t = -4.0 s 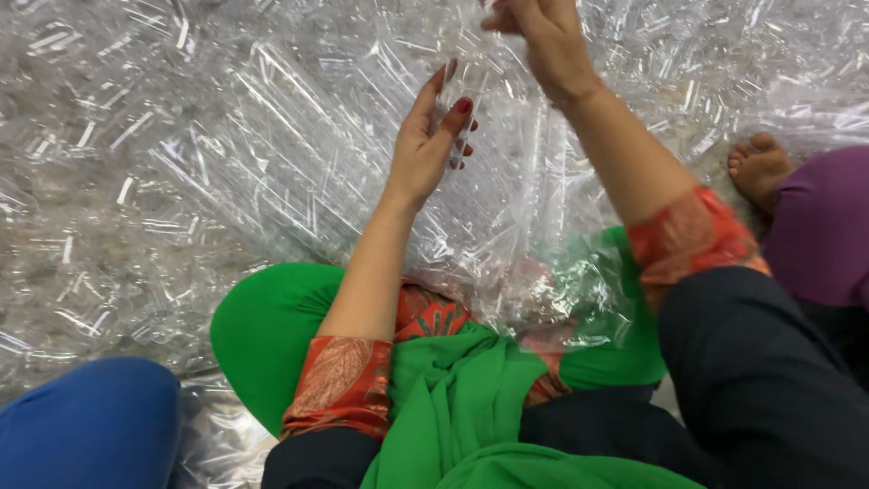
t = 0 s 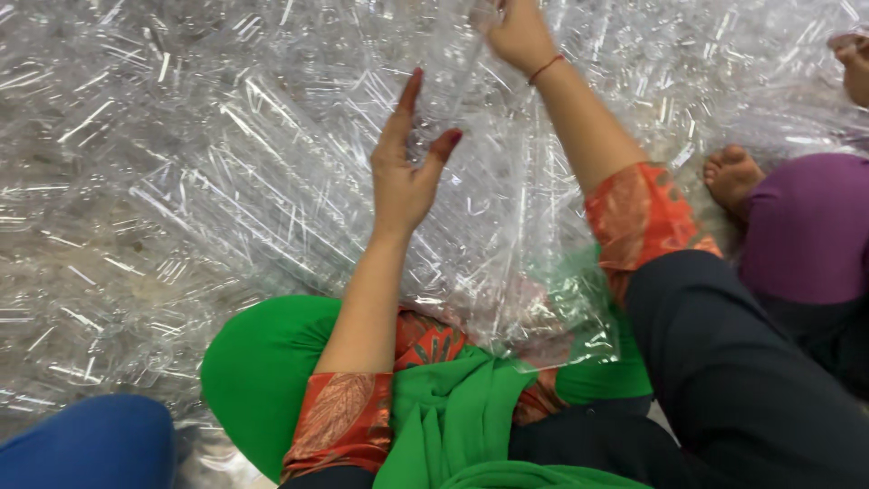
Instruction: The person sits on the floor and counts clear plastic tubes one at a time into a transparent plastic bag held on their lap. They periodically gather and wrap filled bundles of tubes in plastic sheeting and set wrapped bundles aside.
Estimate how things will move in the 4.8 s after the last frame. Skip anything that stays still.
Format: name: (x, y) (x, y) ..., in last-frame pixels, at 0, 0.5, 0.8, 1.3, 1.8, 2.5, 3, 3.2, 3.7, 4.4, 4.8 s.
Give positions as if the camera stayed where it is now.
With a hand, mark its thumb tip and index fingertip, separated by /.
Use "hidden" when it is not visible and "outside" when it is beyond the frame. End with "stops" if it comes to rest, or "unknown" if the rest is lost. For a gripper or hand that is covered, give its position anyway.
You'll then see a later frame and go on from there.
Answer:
transparent plastic bag: (540, 251) (540, 251) (540, 251) (530, 235) (522, 222) (518, 219) (514, 199) (538, 219) (423, 260) (446, 281) (446, 281)
stack of clear plastic tubes: (451, 75) (507, 84) (546, 140) (606, 296) (641, 276) (536, 224) hidden hidden hidden hidden hidden
left hand: (459, 133)/(414, 73) (486, 162)/(465, 91) (507, 196)/(508, 122) (612, 364)/(594, 284) (488, 326)/(490, 296) (524, 349)/(587, 318) (505, 321)/(550, 289) (585, 393)/(655, 378) (529, 457)/(564, 442) (533, 297)/(553, 265) (505, 221)/(520, 177)
right hand: (475, 16)/(474, 0) outside/(616, 1) (665, 166)/(676, 142) (537, 362)/(555, 329) (629, 390)/(612, 347) (539, 311)/(522, 266) (502, 254)/(496, 216) (528, 328)/(540, 276) (470, 374)/(460, 322) (535, 182)/(527, 153) (516, 103)/(504, 69)

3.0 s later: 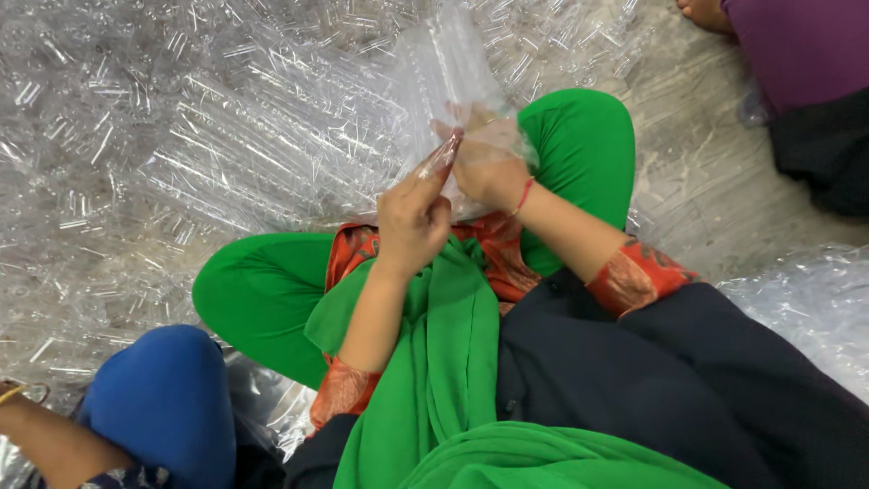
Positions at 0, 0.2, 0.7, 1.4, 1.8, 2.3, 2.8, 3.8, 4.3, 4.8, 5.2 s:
transparent plastic bag: (452, 106) (441, 103) (379, 184) (412, 195) stops
stack of clear plastic tubes: hidden hidden hidden hidden hidden (370, 84) (374, 82) (383, 86) (388, 95) (389, 73) (373, 71)
left hand: (435, 201)/(451, 153) (474, 219)/(502, 173) (479, 309)/(498, 283) (440, 165)/(457, 135) (424, 119)/(429, 77) (392, 79)/(369, 49) (394, 74)/(352, 24) (393, 92)/(362, 36) (387, 78)/(370, 39) (396, 89)/(368, 36) (379, 78)/(355, 33)
right hand: (455, 160)/(440, 128) (463, 204)/(447, 148) (438, 266)/(410, 219) (451, 79)/(443, 58) (440, 23)/outside (412, 49)/(407, 48) (402, 36)/(406, 51) (403, 12)/(393, 27) (416, 1)/outside (400, 18)/(391, 33) (469, 27)/(470, 4)

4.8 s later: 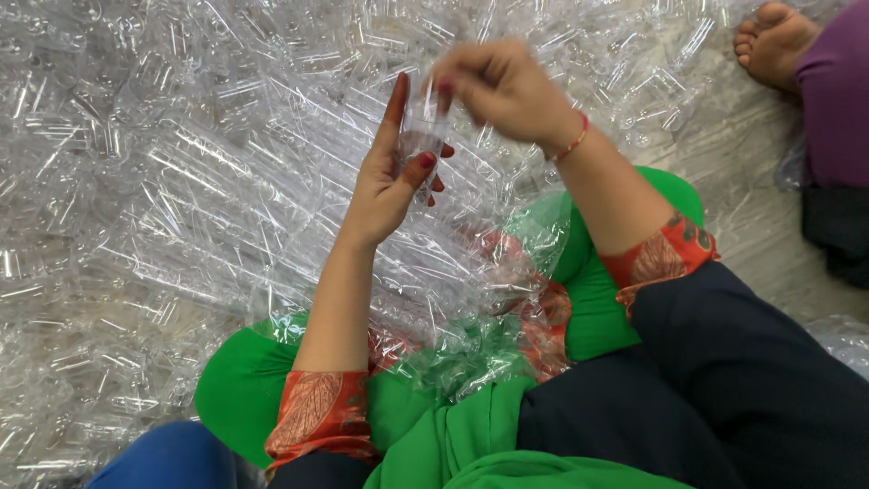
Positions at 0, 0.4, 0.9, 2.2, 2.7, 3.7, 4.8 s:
stack of clear plastic tubes: (425, 136) (405, 130) (420, 124) (404, 118) (412, 106) (381, 160) (411, 111)
short clear plastic tube: hidden hidden hidden (457, 137) (456, 152) (516, 211) (429, 61)
left hand: (434, 158)/(397, 82) (414, 144)/(382, 78) (428, 144)/(393, 70) (429, 149)/(373, 86) (431, 135)/(383, 66) (347, 159)/(365, 94) (425, 162)/(405, 110)
right hand: (446, 75)/(432, 88) (500, 47)/(504, 20) (514, 30)/(511, 18) (462, 154)/(440, 124) (462, 125)/(433, 112) (529, 209)/(504, 180) (437, 46)/(418, 16)

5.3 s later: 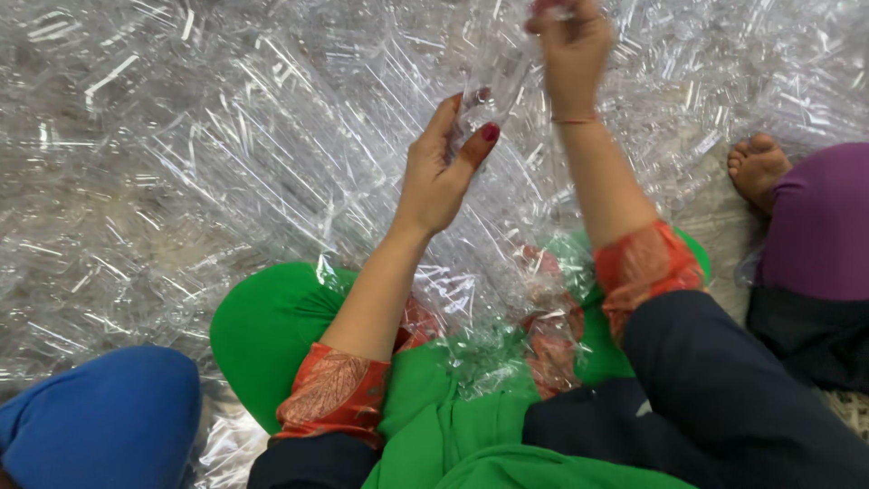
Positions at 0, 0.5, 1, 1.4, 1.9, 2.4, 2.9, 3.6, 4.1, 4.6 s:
stack of clear plastic tubes: (496, 82) (527, 112) (476, 95) (489, 94) (493, 102) (488, 103) (560, 142) (497, 77) (514, 85) (502, 71)
left hand: (490, 132)/(482, 97) (510, 161)/(501, 112) (437, 157)/(455, 60) (459, 186)/(468, 60) (464, 138)/(480, 66) (457, 114)/(496, 101) (517, 193)/(531, 161) (489, 147)/(480, 100) (503, 153)/(490, 108) (497, 146)/(475, 85)
right hand: outside (684, 108)/(616, 46) (462, 112)/(462, 77) (484, 122)/(495, 77) (517, 133)/(525, 97) (609, 154)/(627, 130) (716, 132)/(741, 86) (502, 95)/(535, 71) (643, 35)/(654, 19) (521, 41)/(525, 28)

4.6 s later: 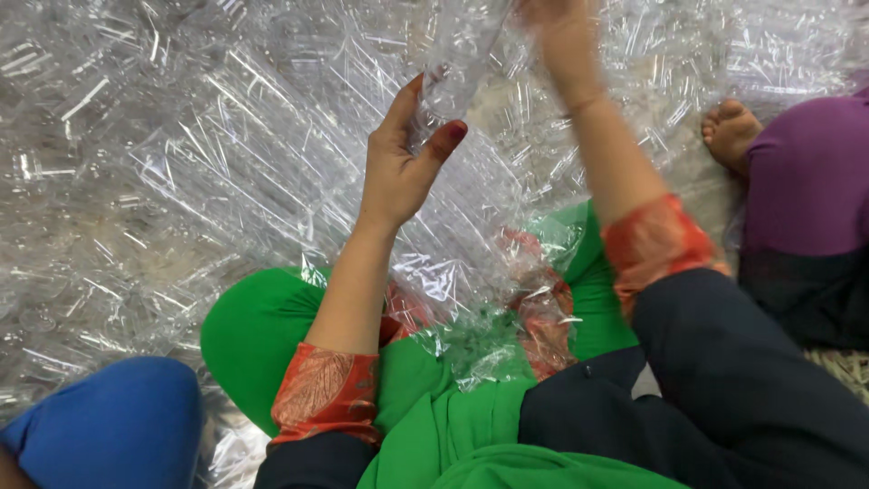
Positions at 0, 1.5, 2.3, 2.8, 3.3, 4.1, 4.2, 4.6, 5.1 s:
transparent plastic bag: (451, 244) (451, 244) (451, 244) (451, 244) (452, 255) (459, 266) (460, 266) (452, 253) (446, 259)
stack of clear plastic tubes: (459, 57) (533, 78) (535, 72) (656, 170) (635, 232) (601, 278) (598, 272) (566, 319) (465, 298)
left hand: (462, 130)/(436, 75) (490, 163)/(475, 101) (497, 166)/(482, 93) (572, 286)/(546, 206) (524, 387)/(508, 345) (495, 378)/(492, 368) (504, 374)/(489, 369) (472, 371)/(475, 347) (511, 383)/(537, 336)

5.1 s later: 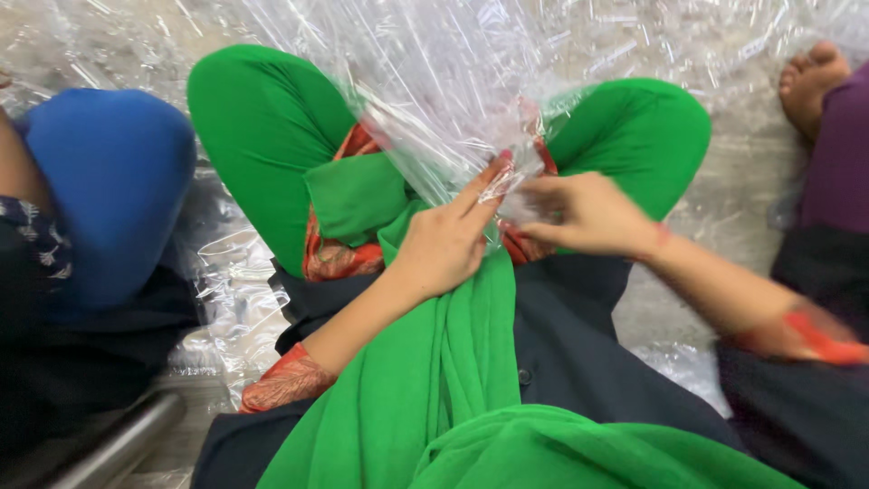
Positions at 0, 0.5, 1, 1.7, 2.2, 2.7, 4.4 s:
transparent plastic bag: (441, 95) (412, 39) outside (449, 53) (451, 73) stops
left hand: (472, 236)/(504, 180) (450, 207)/(461, 145) (406, 33)/outside (391, 167)/(406, 156) outside (498, 27)/(501, 24) (477, 9)/(486, 5)
right hand: (533, 231)/(524, 194) (428, 197)/(400, 156) (394, 21)/outside (476, 168)/(476, 148) (535, 28)/(533, 12) outside unknown

